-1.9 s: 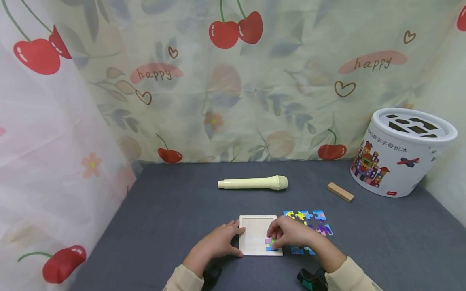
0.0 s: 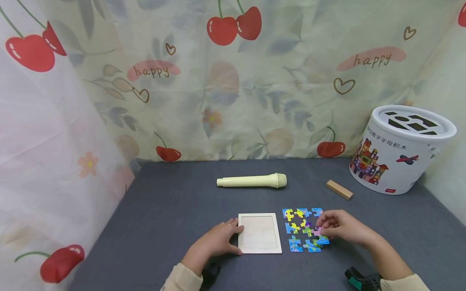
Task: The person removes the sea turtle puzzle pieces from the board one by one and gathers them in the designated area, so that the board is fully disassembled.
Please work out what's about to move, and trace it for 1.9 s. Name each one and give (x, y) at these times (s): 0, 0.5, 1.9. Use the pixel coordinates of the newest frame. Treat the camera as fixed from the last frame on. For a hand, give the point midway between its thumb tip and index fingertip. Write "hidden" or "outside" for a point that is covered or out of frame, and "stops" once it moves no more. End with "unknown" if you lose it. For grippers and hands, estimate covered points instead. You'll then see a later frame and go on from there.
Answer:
pink and blue puzzle piece: (321, 237) (332, 242) (331, 244)
right hand: (314, 225) (325, 231) (329, 241)

